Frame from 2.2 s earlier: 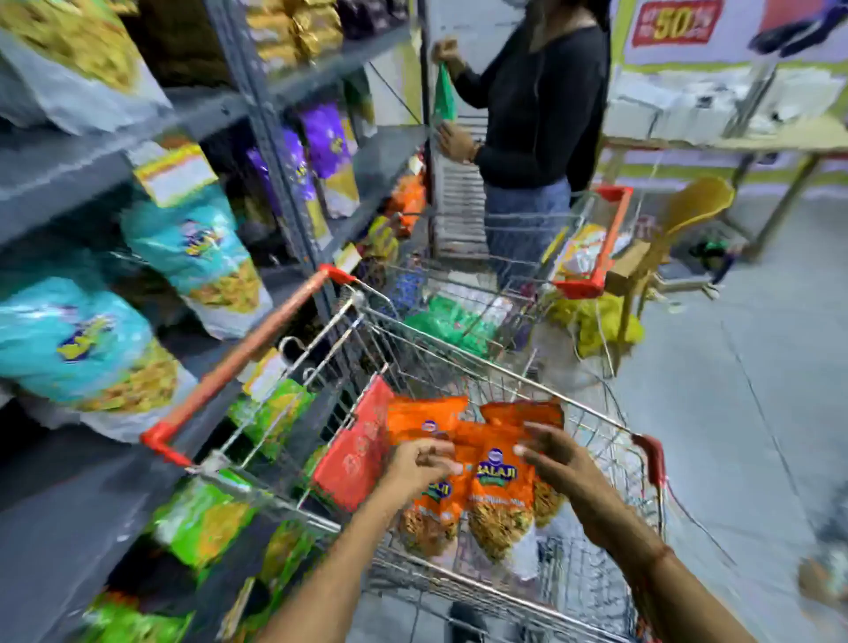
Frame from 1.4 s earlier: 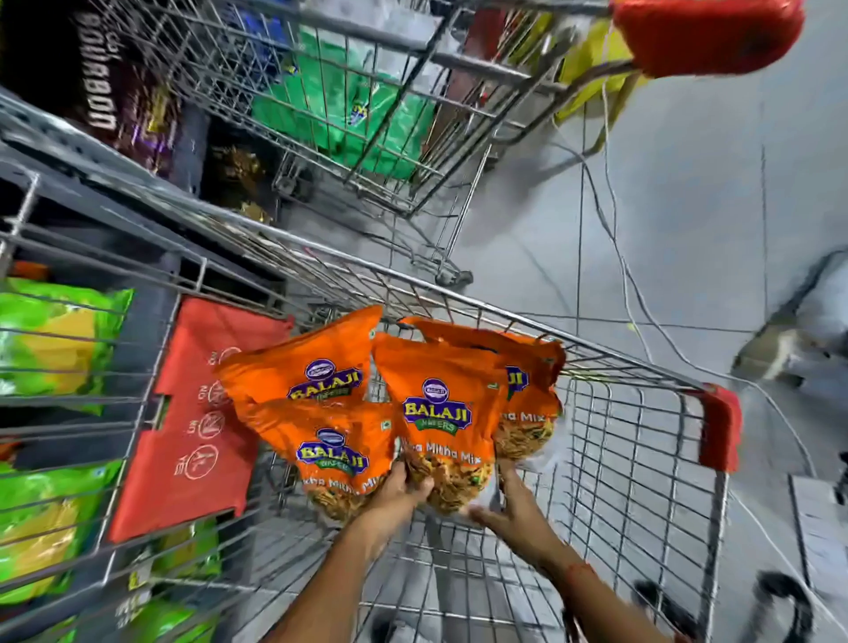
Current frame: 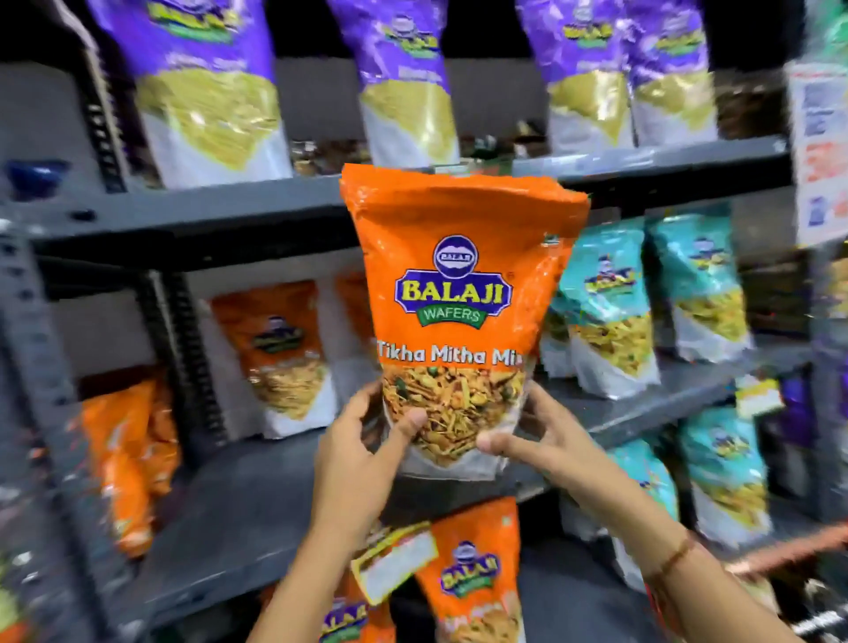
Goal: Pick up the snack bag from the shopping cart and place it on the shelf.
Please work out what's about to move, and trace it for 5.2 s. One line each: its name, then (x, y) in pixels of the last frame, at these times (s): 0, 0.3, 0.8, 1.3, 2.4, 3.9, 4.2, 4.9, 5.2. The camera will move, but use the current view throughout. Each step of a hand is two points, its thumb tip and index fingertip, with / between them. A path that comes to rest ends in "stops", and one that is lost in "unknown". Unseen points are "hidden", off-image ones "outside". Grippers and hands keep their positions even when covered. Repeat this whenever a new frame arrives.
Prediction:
orange Balaji snack bag: (454, 322) (315, 355) (276, 366) (278, 370) hidden hidden (309, 367) stops
orange Balaji snack bag: outside outside outside outside outside outside (671, 312) (424, 335) (424, 338)
left hand: (421, 415)/(402, 383) (301, 417)/(289, 405) (266, 412)/(252, 407) (275, 416)/(249, 414) outside outside (609, 391)/(600, 360) (406, 360)/(405, 360) (410, 363)/(406, 366)
right hand: (479, 446)/(482, 383) (351, 434)/(351, 383) (303, 426)/(299, 395) (305, 420)/(307, 392) outside outside (675, 443)/(682, 400) (447, 374)/(443, 354) (445, 374)/(441, 354)

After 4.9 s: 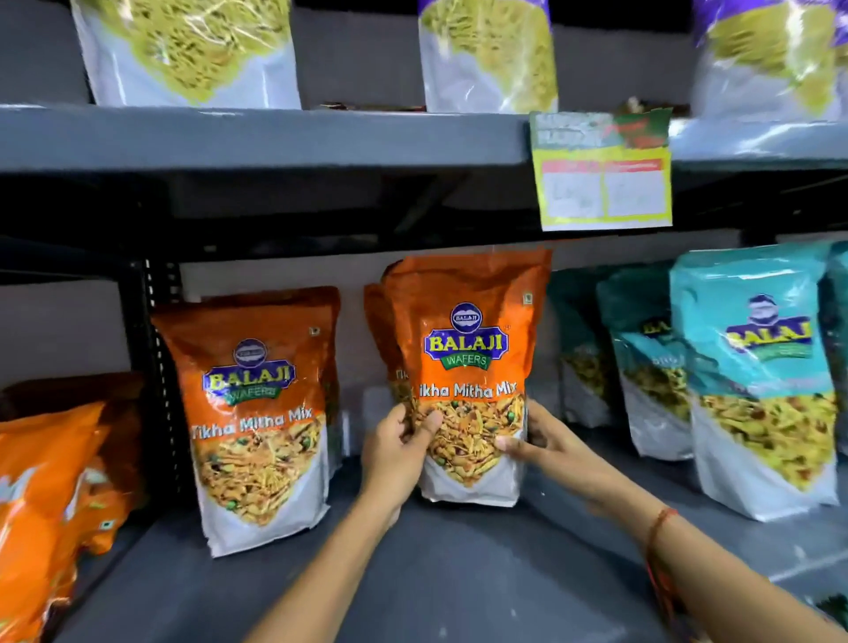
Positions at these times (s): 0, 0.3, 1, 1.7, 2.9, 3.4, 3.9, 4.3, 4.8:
orange Balaji snack bag: (468, 381) (467, 383) (493, 389) stops
orange Balaji snack bag: hidden hidden hidden hidden outside outside (413, 444) (371, 437) (373, 436)
left hand: (439, 413)/(436, 412) (443, 416)/(437, 417) (719, 433)/(656, 375) outside outside outside (387, 581)/(364, 501) (351, 517)/(338, 479) (398, 515)/(332, 442)
right hand: (496, 443)/(492, 408) (492, 439)/(487, 406) (748, 411)/(764, 366) unknown

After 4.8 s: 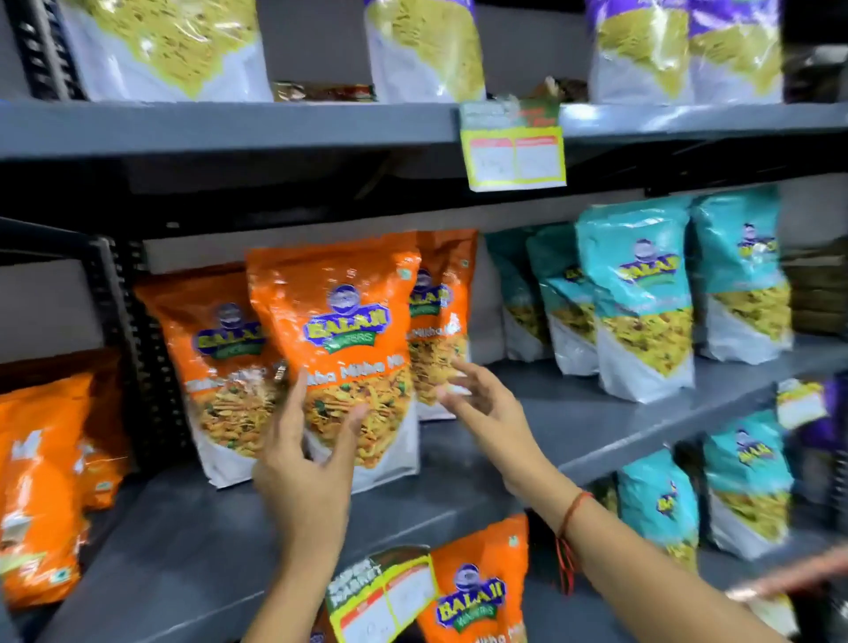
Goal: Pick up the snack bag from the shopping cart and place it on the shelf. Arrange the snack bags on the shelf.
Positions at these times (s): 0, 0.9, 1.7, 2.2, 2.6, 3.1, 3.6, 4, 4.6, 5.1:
orange Balaji snack bag: (216, 378) (216, 378) (216, 378) (216, 378) (216, 378) (216, 378) (216, 378) (216, 378) (250, 371) (253, 373)
orange Balaji snack bag: outside outside outside outside outside (575, 312) (545, 328) (555, 324) stops
left hand: (380, 406)/(323, 365) outside outside outside (808, 453)/(789, 415) (588, 353)/(554, 345) (560, 357)/(529, 360) (446, 352)/(417, 336) (186, 452)/(164, 444) (194, 442)/(207, 432)
right hand: (446, 394)/(456, 363) outside outside outside outside (612, 399)/(617, 365) (590, 392)/(588, 369) (566, 318)/(596, 275) (233, 434)/(243, 405) (242, 419)/(245, 418)

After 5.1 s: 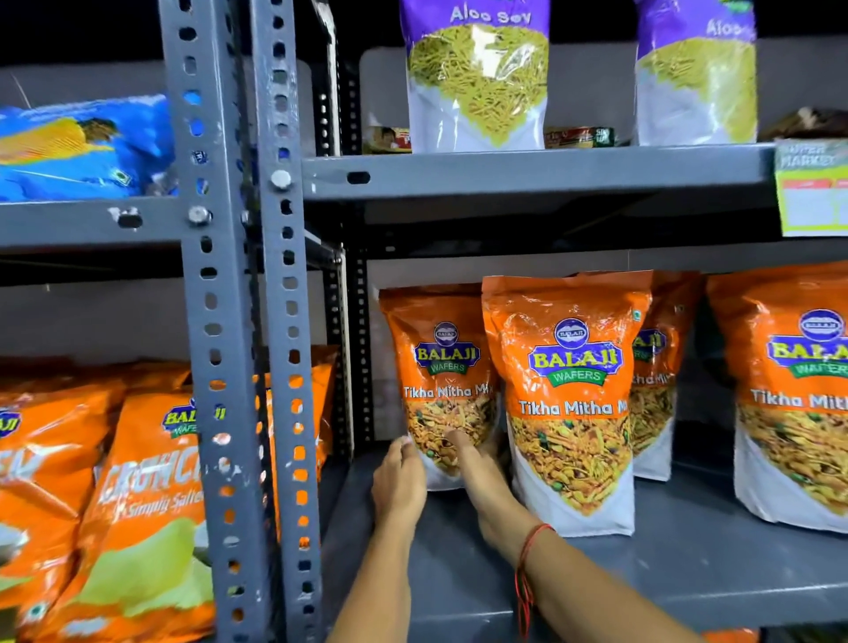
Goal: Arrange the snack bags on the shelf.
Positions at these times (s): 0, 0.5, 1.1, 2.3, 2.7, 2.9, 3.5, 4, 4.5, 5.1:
orange Balaji snack bag: (657, 375) (657, 375) (657, 375) (657, 375) (657, 375) (657, 375) (657, 375) (615, 375) (603, 375) (618, 371)
orange Balaji snack bag: (570, 404) (570, 404) (570, 404) (473, 419) stops
left hand: (404, 443)/(408, 436) (416, 443)/(419, 436) (500, 441)/(491, 434) (472, 514)/(440, 481) (466, 510)/(441, 484) (467, 509)/(441, 481) (648, 451)/(625, 407) (653, 451)/(583, 427) (646, 451)/(575, 437) (637, 432)/(585, 404)
right hand: (450, 432)/(450, 431) (452, 435)/(470, 435) (576, 442)/(603, 412) (487, 559)/(502, 479) (485, 557)/(499, 472) (484, 557)/(500, 475) (633, 458)/(687, 408) (624, 466)/(648, 423) (626, 473)/(638, 417) (662, 462)/(675, 410)

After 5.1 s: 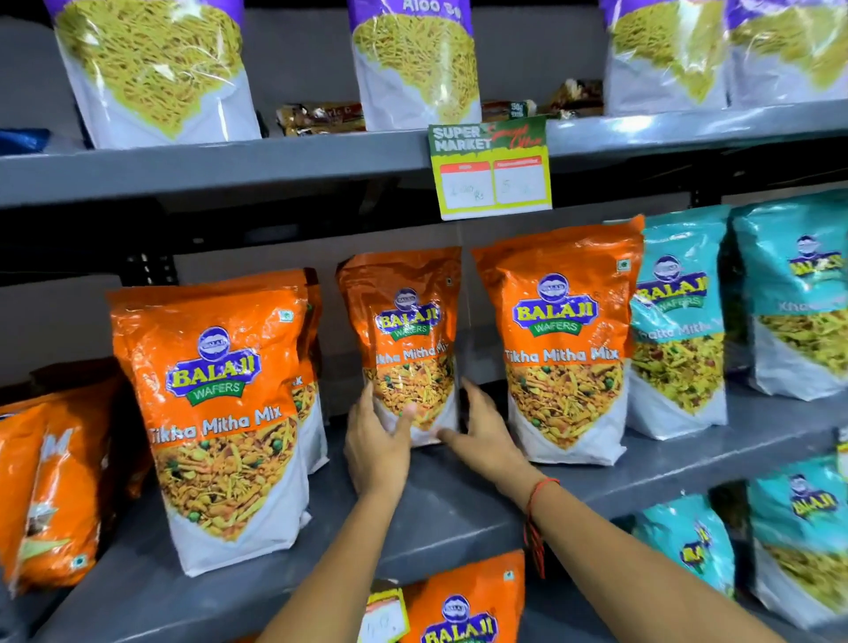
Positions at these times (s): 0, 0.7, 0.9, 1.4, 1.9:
orange Balaji snack bag: (563, 347) (557, 348) (551, 345) (439, 357) (428, 370)
left hand: (417, 403)/(379, 382) (571, 453)/(526, 409) (566, 448)/(513, 410) (471, 470)/(412, 439) (456, 480)/(392, 452)
right hand: (440, 427)/(459, 376) (585, 458)/(609, 437) (576, 455)/(597, 430) (482, 482)/(494, 435) (470, 490)/(475, 440)

